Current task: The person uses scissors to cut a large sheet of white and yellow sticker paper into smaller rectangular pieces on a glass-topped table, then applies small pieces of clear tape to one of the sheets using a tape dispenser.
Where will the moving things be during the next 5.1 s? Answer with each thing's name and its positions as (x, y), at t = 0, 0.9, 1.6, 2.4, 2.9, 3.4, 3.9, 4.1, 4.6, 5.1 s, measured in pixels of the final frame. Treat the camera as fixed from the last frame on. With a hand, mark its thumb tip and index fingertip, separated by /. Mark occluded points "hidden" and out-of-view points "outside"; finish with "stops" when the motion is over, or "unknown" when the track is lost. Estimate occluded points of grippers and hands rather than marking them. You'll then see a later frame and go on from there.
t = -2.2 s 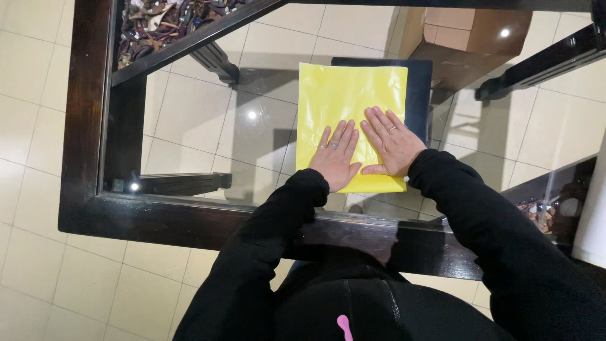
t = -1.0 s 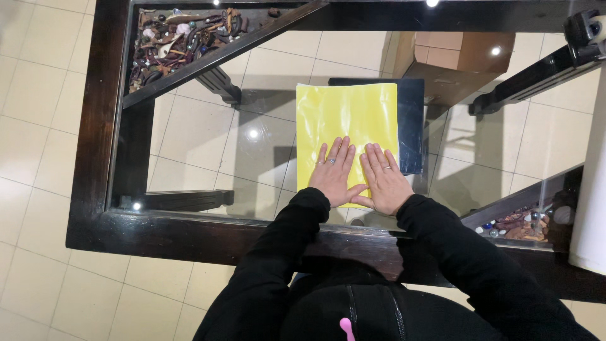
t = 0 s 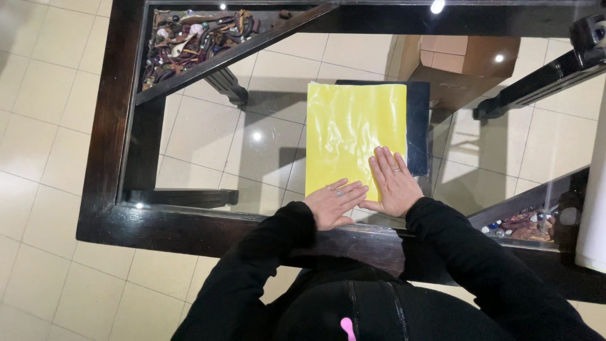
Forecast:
white and yellow sticker paper sheet: (357, 145) (358, 144) (357, 144) (357, 144) (357, 145) (355, 145) (356, 146) (359, 146) (366, 154) (401, 150)
left hand: (354, 223)/(367, 197) (346, 229)/(358, 205) (317, 225)/(326, 203) (311, 222)/(308, 204) (348, 223)/(349, 206) (329, 219)/(330, 207) (308, 219)/(311, 206) (304, 221)/(308, 204) (340, 194)/(335, 167) (406, 177)/(403, 150)
right hand: (359, 205)/(370, 158) (367, 218)/(361, 210) (397, 219)/(387, 210) (404, 220)/(399, 212) (359, 214)/(357, 210) (384, 216)/(380, 210) (410, 218)/(405, 212) (415, 216)/(411, 211) (368, 242)/(373, 217) (540, 189)/(548, 172)

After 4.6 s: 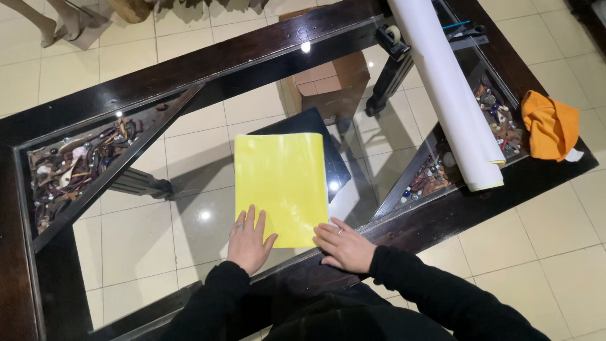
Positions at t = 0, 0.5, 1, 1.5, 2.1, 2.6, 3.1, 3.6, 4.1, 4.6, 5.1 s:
white and yellow sticker paper sheet: (281, 190) (304, 176) (307, 168) (308, 172) (311, 170) (307, 172) (312, 162) (302, 164) (277, 201) (281, 206) (281, 206)
black-handled scissors: (467, 32) (467, 32) (467, 32) (456, 34) (462, 47) (465, 55) (483, 51) (396, 114) (322, 199) (307, 264) (321, 275)
left hand: (277, 235)/(262, 214) (321, 193)/(309, 172) (360, 175)/(342, 155) (356, 182)/(345, 159) (367, 174)/(347, 158) (353, 174)/(347, 156) (347, 157)/(344, 141) (295, 193)/(279, 183) (249, 285)/(239, 280) (305, 253)/(310, 252) (303, 260)/(308, 257)
right hand: (319, 264)/(313, 240) (410, 155)/(407, 141) (478, 55)/(481, 43) (470, 36)/(467, 36) (474, 47)/(468, 46) (465, 66)/(474, 54) (468, 59)/(478, 46) (396, 125)/(389, 114) (318, 197)/(309, 199) (322, 282)/(316, 279) (342, 280)/(331, 280)

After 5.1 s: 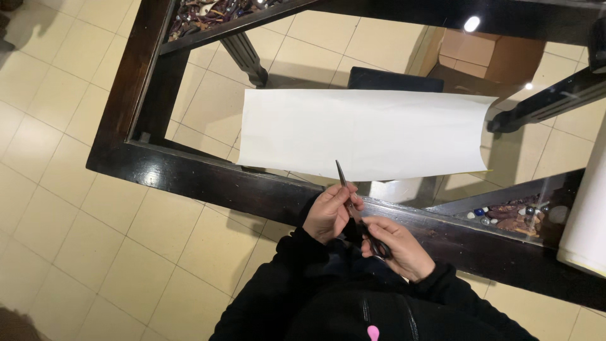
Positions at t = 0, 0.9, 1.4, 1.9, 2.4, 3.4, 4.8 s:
white and yellow sticker paper sheet: (360, 134) (360, 134) (357, 134) (359, 133) (353, 136) (348, 136) (347, 137)
black-handled scissors: (354, 210) (366, 225) (366, 225) (360, 228) (354, 224) (351, 220) (351, 216)
left hand: (348, 188)/(353, 189) (365, 203)/(371, 207) (336, 176)/(339, 182) (339, 168)/(344, 178) (343, 176)/(345, 173) stops
right hand: (369, 228)/(358, 221) (369, 245)/(355, 234) (367, 242)/(361, 238) (361, 242)/(356, 241) (355, 233)/(351, 231) (354, 229)/(351, 230) (352, 225)/(348, 227)

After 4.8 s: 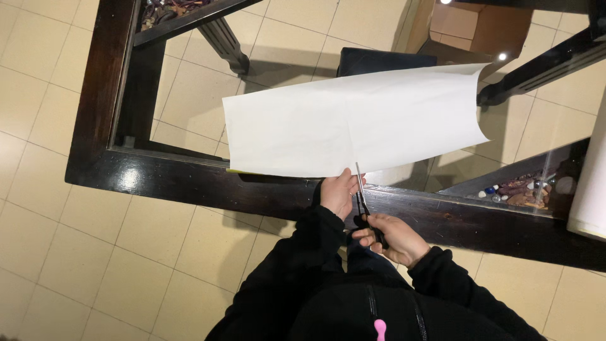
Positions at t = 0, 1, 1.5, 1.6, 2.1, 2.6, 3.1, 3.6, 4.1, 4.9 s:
white and yellow sticker paper sheet: (350, 124) (343, 127) (343, 127) (347, 129) (347, 132) (347, 132) (347, 135) (347, 135) (348, 139) (349, 141)
left hand: (349, 169)/(348, 165) (346, 168)/(350, 174) (346, 170)/(350, 175) (348, 171)/(352, 177) (349, 176)/(352, 178) (349, 176)/(352, 178) (351, 178)/(353, 181) (351, 177)/(354, 181) (350, 179)/(351, 181) (352, 184)/(352, 187)
right hand: (368, 217)/(362, 219) (370, 213)/(366, 215) (371, 215)/(365, 218) (370, 214)/(364, 217) (368, 210)/(362, 214) (368, 210)/(363, 214) (368, 208)/(363, 212) (368, 209)/(363, 213) (366, 205)/(362, 210) (368, 203)/(364, 210)

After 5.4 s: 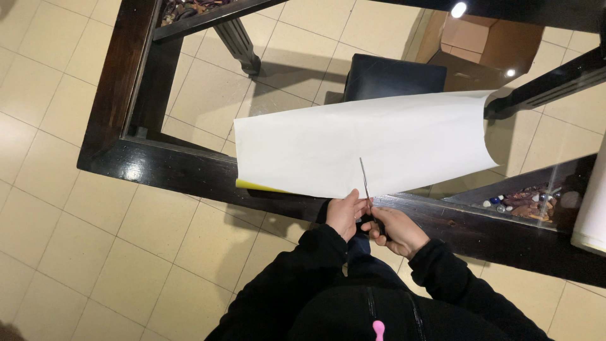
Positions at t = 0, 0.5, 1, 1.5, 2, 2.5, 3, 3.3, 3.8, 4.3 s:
white and yellow sticker paper sheet: (359, 147) (357, 149) (360, 150) (361, 149) (365, 145) (369, 152) (369, 155) (365, 163) stops
left hand: (360, 189)/(358, 192) (358, 191)/(358, 197) (352, 133)/(349, 116) (346, 110)/(347, 102) (343, 107)/(344, 105) (346, 112)/(347, 113) (349, 112)/(348, 118) (346, 120)/(347, 124) (346, 124)/(346, 128) (343, 124)/(343, 128)
right hand: (372, 206)/(366, 212) (371, 209)/(366, 214) (375, 213)/(369, 217) (379, 213)/(374, 213) (381, 205)/(375, 203) (383, 201)/(375, 200) (381, 204)/(371, 207) (381, 206)/(371, 214) stops

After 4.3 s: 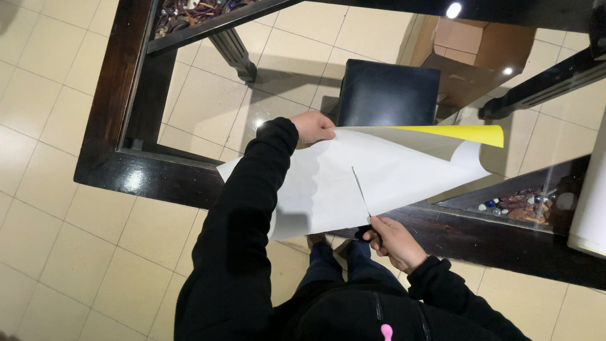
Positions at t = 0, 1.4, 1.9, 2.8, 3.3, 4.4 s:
white and yellow sticker paper sheet: (355, 175) (356, 176) (358, 179) (364, 192) (365, 191) (364, 186)
black-handled scissors: (366, 208) (370, 207) (372, 211) (376, 227) (373, 217) (368, 215)
left hand: (334, 134)/(335, 138) (340, 136)/(346, 137) (343, 138)/(347, 140) (351, 148)/(356, 153) (356, 152)/(361, 156) (360, 143)/(363, 150)
right hand: (373, 217)/(367, 221) (378, 215)/(373, 225) (380, 219)/(374, 230) (387, 234)/(387, 246) (380, 224)/(372, 232) (376, 220)/(369, 229)

